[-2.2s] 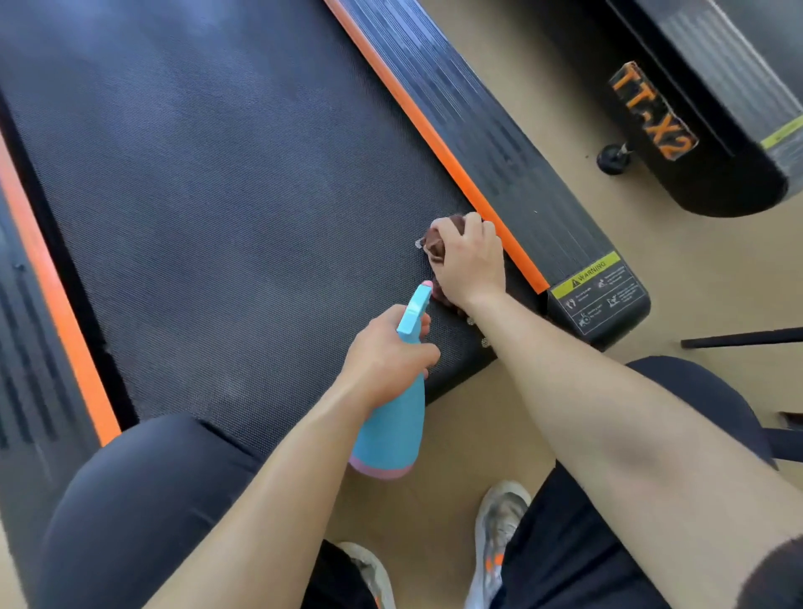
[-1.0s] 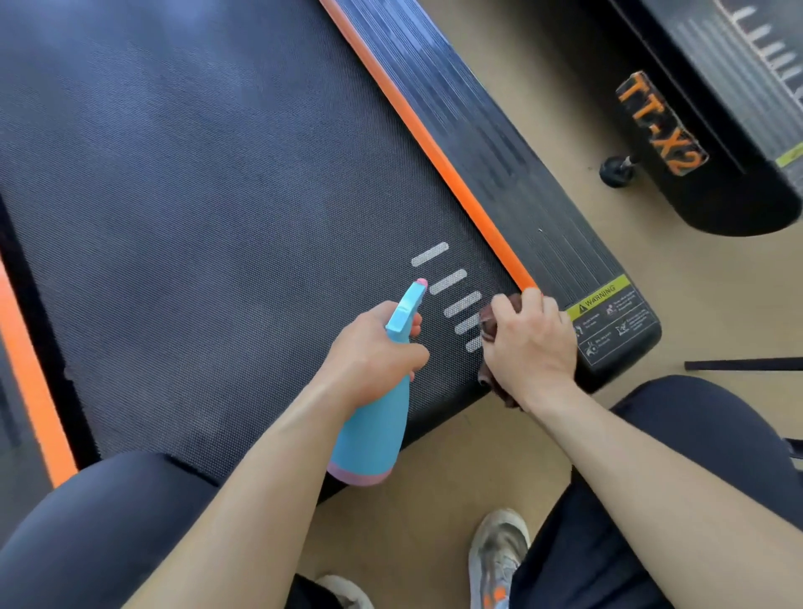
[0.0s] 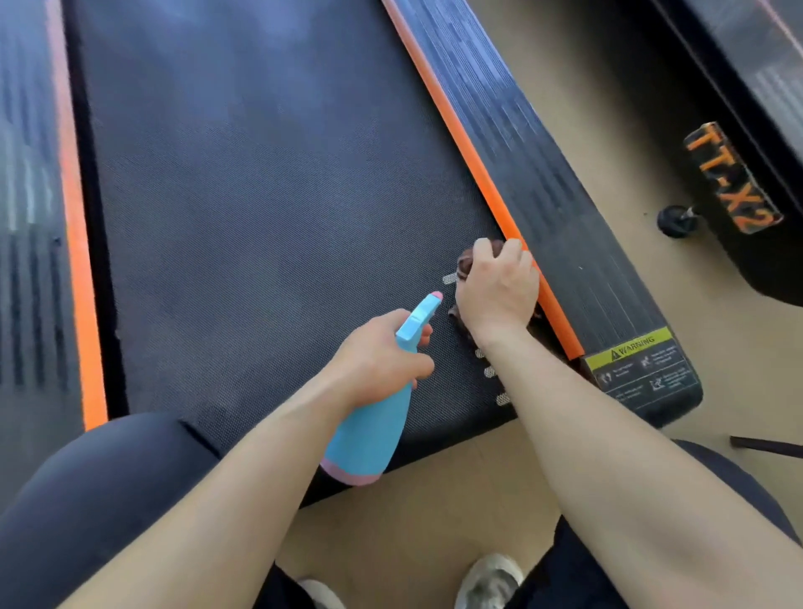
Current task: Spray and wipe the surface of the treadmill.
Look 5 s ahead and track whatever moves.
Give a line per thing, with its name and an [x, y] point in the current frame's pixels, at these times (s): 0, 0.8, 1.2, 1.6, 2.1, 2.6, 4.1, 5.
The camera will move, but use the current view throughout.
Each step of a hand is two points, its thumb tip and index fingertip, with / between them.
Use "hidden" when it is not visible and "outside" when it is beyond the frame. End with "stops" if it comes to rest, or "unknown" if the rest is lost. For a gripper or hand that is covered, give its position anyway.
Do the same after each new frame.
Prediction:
blue spray bottle with pink nozzle: [376, 414] [285, 577] outside outside [220, 606] [234, 563] outside outside
brown cleaning cloth: [468, 276] [411, 425] [362, 409] [327, 403] [303, 413] [333, 351] [283, 417] [277, 443]
left hand: [423, 370]/[431, 345] [323, 496]/[334, 454] [281, 562]/[285, 507] [245, 544]/[249, 479] [231, 541]/[238, 472] [249, 498]/[258, 436] [176, 544]/[193, 480] [234, 581]/[229, 532]
right hand: [474, 276]/[486, 267] [411, 422]/[409, 397] [360, 410]/[352, 383] [329, 404]/[309, 378] [287, 411]/[281, 387] [315, 339]/[312, 316] [272, 419]/[272, 394] [263, 435]/[264, 408]

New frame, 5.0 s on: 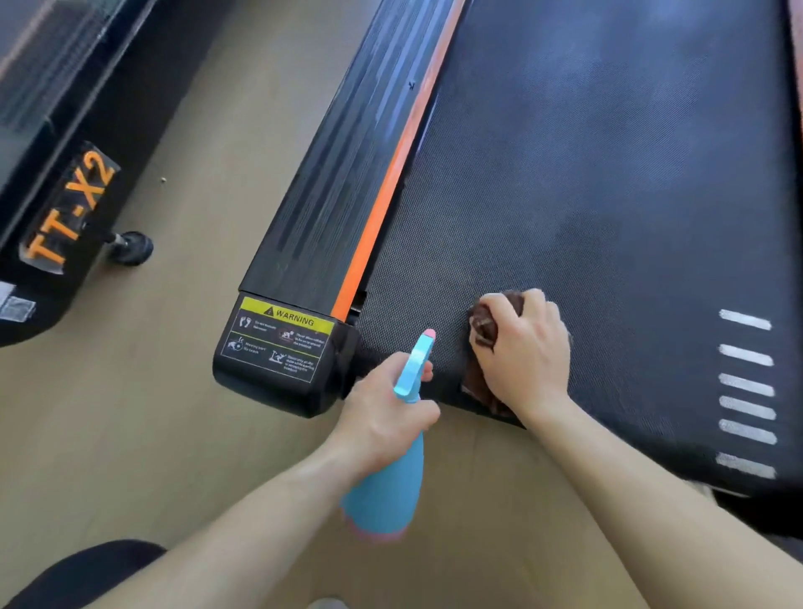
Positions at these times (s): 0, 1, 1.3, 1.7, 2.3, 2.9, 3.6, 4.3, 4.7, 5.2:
blue spray bottle with pink nozzle: [393, 462] [309, 433] [303, 428] [290, 402] [363, 380] [312, 331] [241, 367] [364, 341] [430, 283] [381, 277]
brown cleaning cloth: [484, 342] [403, 346] [391, 278] [405, 284] [455, 272] [420, 297] [394, 333] [452, 321] [525, 249] [465, 221]
left hand: [429, 415]/[435, 377] [339, 384]/[352, 332] [335, 373]/[349, 316] [314, 344]/[327, 311] [403, 328]/[419, 270] [338, 285]/[355, 248] [269, 317]/[288, 283] [407, 298]/[433, 236] [475, 244]/[487, 219] [416, 234]/[432, 191]
right hand: [479, 327]/[492, 307] [396, 350]/[394, 321] [385, 261]/[398, 242] [392, 268]/[402, 242] [446, 259]/[453, 233] [410, 291]/[410, 260] [392, 325]/[377, 295] [449, 307]/[448, 276] [528, 227]/[539, 207] [464, 204]/[476, 183]

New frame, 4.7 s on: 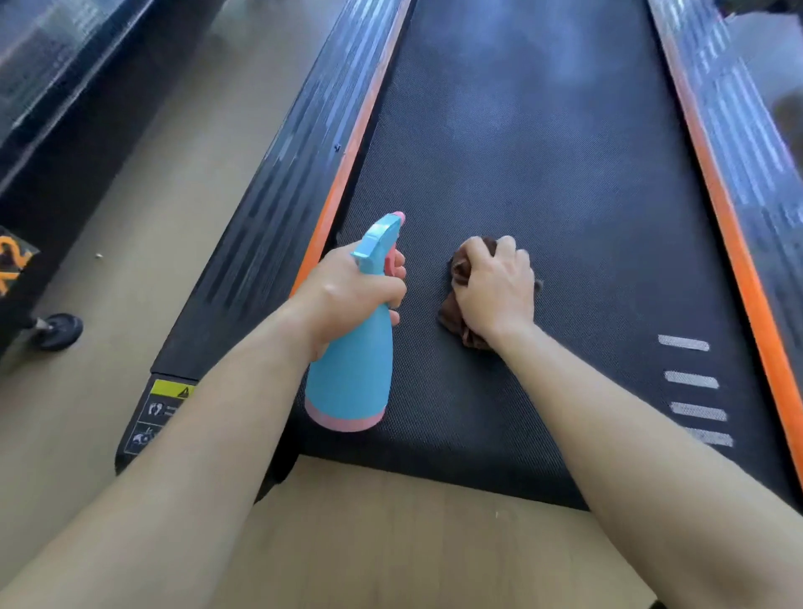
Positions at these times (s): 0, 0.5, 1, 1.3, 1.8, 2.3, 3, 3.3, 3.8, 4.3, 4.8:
blue spray bottle with pink nozzle: [354, 344] [292, 345] [255, 350] [247, 367] [233, 497] [160, 600] [159, 588] [149, 575] [199, 537] [340, 466] [500, 464]
brown cleaning cloth: [462, 294] [400, 272] [352, 255] [342, 308] [358, 413] [340, 409] [324, 402] [328, 405] [346, 407] [535, 370] [621, 402]
left hand: [396, 298]/[406, 271] [328, 295]/[338, 250] [280, 293]/[287, 260] [284, 308]/[296, 266] [272, 428]/[296, 344] [207, 510]/[238, 422] [212, 507]/[253, 437] [203, 496]/[245, 426] [253, 471]/[289, 401] [393, 416]/[419, 362] [563, 437]/[598, 389]
right hand: [461, 272]/[469, 252] [395, 255]/[405, 235] [344, 240]/[355, 224] [329, 292]/[337, 269] [349, 409]/[345, 373] [331, 401]/[328, 371] [314, 389]/[299, 361] [318, 396]/[303, 370] [337, 394]/[332, 367] [534, 334]/[537, 318] [630, 378]/[634, 359]

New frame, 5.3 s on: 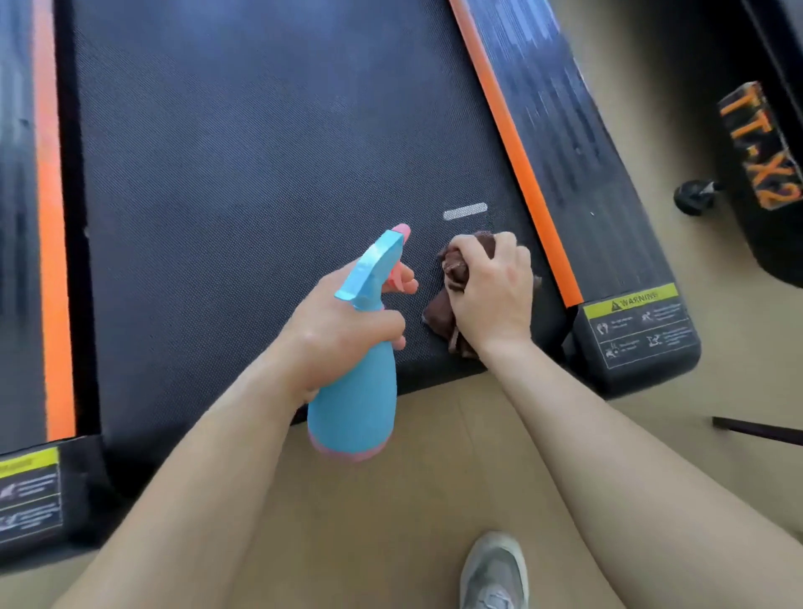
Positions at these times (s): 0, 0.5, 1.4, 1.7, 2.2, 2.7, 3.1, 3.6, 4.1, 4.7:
blue spray bottle with pink nozzle: [358, 374] [333, 564] [358, 556] [387, 512] [387, 527] [378, 515] [359, 503] [350, 507] [357, 517] [362, 519]
brown cleaning cloth: [452, 296] [504, 461] [491, 476] [483, 429] [459, 435] [489, 427] [428, 387] [438, 395] [434, 410] [487, 380]
left hand: [399, 333]/[422, 279] [397, 480]/[419, 401] [402, 517]/[424, 486] [419, 484]/[438, 461] [415, 500]/[424, 467] [411, 491]/[423, 464] [388, 484]/[407, 424] [375, 488]/[395, 421] [383, 497]/[403, 429] [390, 501]/[410, 434]
right hand: [457, 280]/[458, 255] [491, 422]/[492, 399] [490, 446]/[497, 429] [481, 407]/[488, 390] [466, 411]/[479, 396] [497, 408]/[513, 390] [426, 379]/[432, 358] [441, 383]/[455, 364] [440, 394]/[455, 372] [488, 364]/[510, 348]

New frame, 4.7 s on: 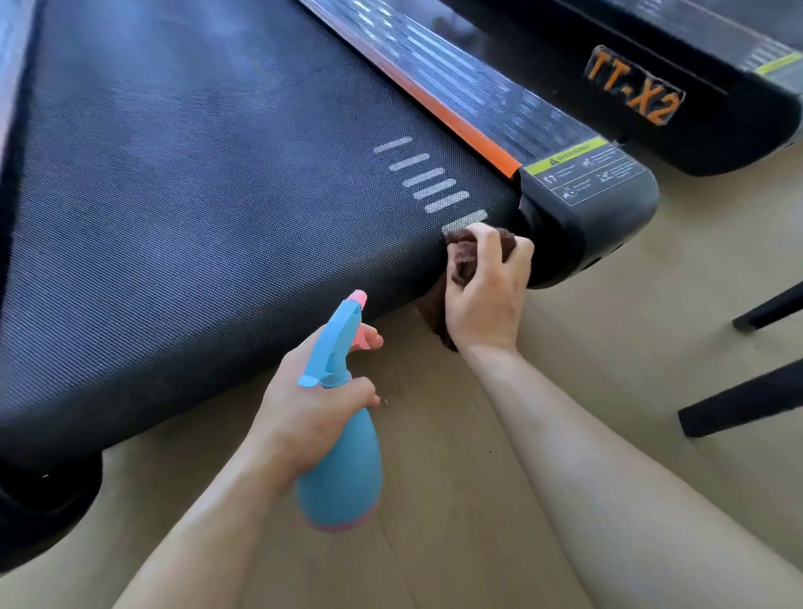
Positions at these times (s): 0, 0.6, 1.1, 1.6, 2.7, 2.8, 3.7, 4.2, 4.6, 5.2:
blue spray bottle with pink nozzle: [341, 439] [316, 454] [285, 469] [259, 512] outside outside outside outside outside outside
brown cleaning cloth: [459, 276] [440, 268] [431, 250] [364, 266] [239, 358] [251, 365] [221, 386] [156, 422] [178, 412] [243, 396]
left hand: [371, 397]/[381, 322] [350, 411]/[347, 339] [296, 418]/[298, 348] [280, 453]/[275, 380] [251, 542]/[239, 452] [238, 549]/[225, 465] outside/[101, 591] outside/[57, 607] outside/[54, 606] outside/[136, 570]
right hand: [454, 255]/[469, 229] [441, 241]/[447, 216] [434, 223]/[440, 192] [362, 259]/[352, 229] [243, 343]/[209, 337] [252, 348]/[216, 349] [202, 386]/[188, 398] [122, 413]/[112, 424] [159, 410]/[152, 420] [230, 395]/[215, 401]

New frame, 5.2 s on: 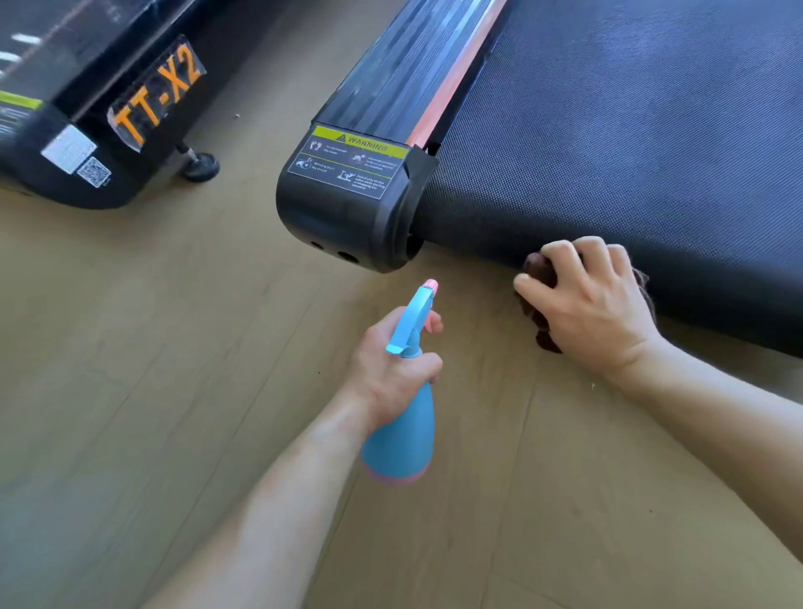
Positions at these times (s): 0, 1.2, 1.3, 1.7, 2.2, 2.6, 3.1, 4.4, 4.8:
blue spray bottle with pink nozzle: [403, 412] [366, 403] [363, 407] [363, 408] [357, 402] [369, 398] [367, 392] [369, 379] [361, 395]
brown cleaning cloth: [558, 291] [457, 247] [453, 245] [448, 243] [461, 243] [455, 224] [463, 212] [455, 234] [470, 247]
left hand: [434, 368]/[442, 332] [390, 361]/[395, 323] [387, 366]/[393, 329] [388, 365]/[395, 324] [384, 356]/[396, 307] [397, 356]/[406, 310] [397, 352]/[403, 306] [398, 336]/[410, 290] [395, 350]/[404, 302]
right hand: [552, 283]/[536, 277] [453, 232]/[443, 234] [450, 233]/[438, 236] [442, 207]/[433, 213] [474, 221]/[461, 202] [458, 214]/[452, 179] [449, 166]/[460, 141] [455, 222]/[440, 205] [456, 234]/[450, 241]

